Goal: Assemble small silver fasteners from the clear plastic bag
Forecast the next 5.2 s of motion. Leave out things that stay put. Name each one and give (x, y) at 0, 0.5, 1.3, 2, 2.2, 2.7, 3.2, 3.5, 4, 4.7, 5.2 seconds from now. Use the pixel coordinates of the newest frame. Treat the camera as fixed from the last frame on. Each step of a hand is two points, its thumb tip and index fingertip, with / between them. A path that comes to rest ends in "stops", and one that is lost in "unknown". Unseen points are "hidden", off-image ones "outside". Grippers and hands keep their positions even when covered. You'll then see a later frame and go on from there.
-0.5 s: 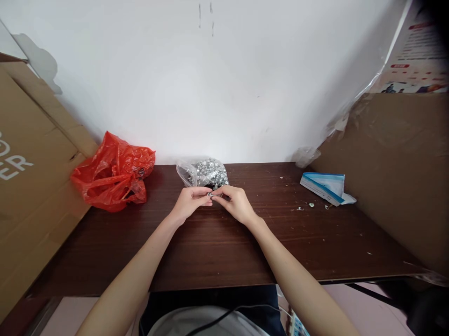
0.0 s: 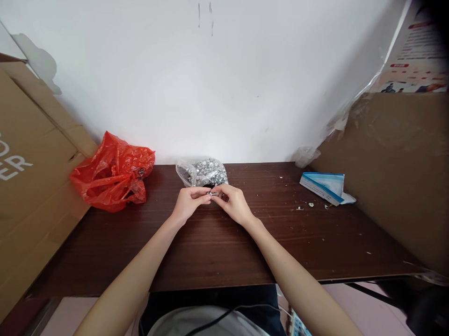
right hand: (212, 196)/(211, 194) (214, 190)/(217, 200) (216, 188)/(217, 202) (213, 194)/(213, 191) stops

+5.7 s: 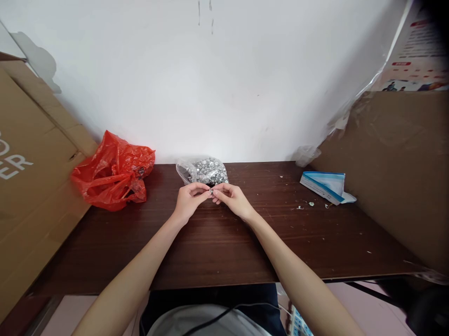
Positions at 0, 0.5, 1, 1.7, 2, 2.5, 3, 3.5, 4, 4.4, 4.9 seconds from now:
right hand: (213, 193)/(212, 191) (213, 195)/(215, 189) (214, 191)/(212, 193) (212, 196)/(214, 191) (213, 197)/(213, 189) (213, 193)/(211, 191) (213, 193)/(210, 184) (220, 187)/(212, 185) (221, 185)/(213, 188) (224, 183)/(215, 182) (228, 181)/(217, 190)

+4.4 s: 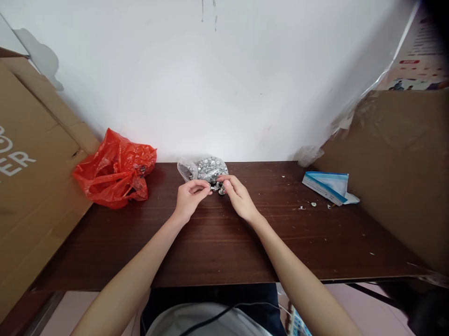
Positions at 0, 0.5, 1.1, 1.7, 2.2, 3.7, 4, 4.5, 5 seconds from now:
left hand: (212, 189)/(209, 188) (210, 186)/(206, 185) (208, 185)/(206, 185) (207, 184)/(204, 183) (208, 185)/(205, 184) (216, 202)/(218, 187) (215, 201)/(218, 189) (214, 198)/(215, 177) (217, 196)/(217, 185)
right hand: (225, 182)/(217, 181) (229, 180)/(219, 189) (224, 185)/(214, 179) (217, 192)/(210, 180) (213, 197)/(209, 184) (218, 190)/(215, 191) (218, 190)/(215, 192) (221, 188)/(218, 188) (220, 188)/(218, 188)

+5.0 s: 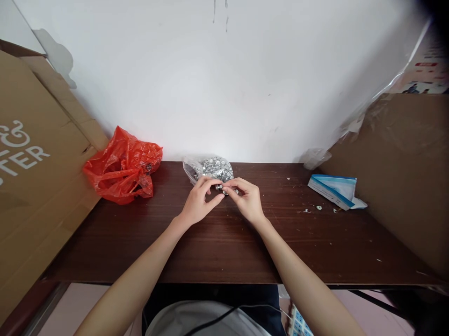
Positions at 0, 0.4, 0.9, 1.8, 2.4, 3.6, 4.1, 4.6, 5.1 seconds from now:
right hand: (225, 187)/(223, 187) (223, 189)/(222, 189) (224, 188)/(222, 188) (223, 189)/(223, 187) (232, 189)/(217, 191) (236, 188)/(219, 181) (236, 187)/(221, 179) (236, 188)/(222, 189) (223, 189)/(220, 189)

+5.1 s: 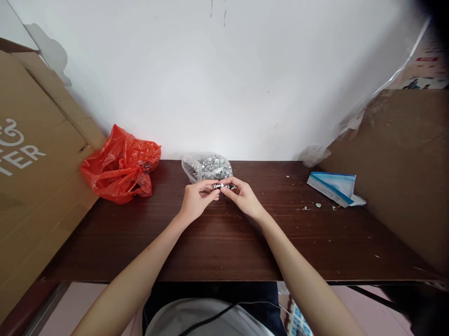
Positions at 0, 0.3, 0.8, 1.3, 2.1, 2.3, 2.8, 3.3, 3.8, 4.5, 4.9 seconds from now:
left hand: (220, 192)/(219, 182) (222, 193)/(222, 183) (223, 196)/(223, 186) (222, 194)/(222, 184) (218, 194)/(220, 186) (218, 193)/(219, 184) (217, 193)/(218, 186) (216, 191)/(215, 190) (215, 194)/(214, 193) (214, 193)/(215, 191) (215, 194)/(217, 191)
right hand: (221, 187)/(219, 187) (222, 186)/(221, 186) (229, 178)/(230, 194) (223, 185)/(223, 187) (218, 191)/(218, 189) (216, 190)/(217, 188) (218, 191)/(217, 189) (217, 189)/(215, 187) (217, 188)/(214, 187) (218, 187)/(216, 187) (219, 186)/(217, 186)

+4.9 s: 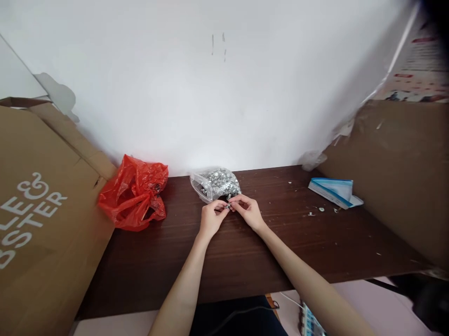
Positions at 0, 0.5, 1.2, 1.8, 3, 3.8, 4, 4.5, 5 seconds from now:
right hand: (231, 202)/(229, 201) (242, 197)/(236, 195) (229, 207)/(226, 206) (229, 208)/(225, 207) (252, 196)/(244, 196) (247, 200)/(241, 197) (249, 200)/(242, 194) (246, 198)/(239, 195) (253, 196)/(244, 196)

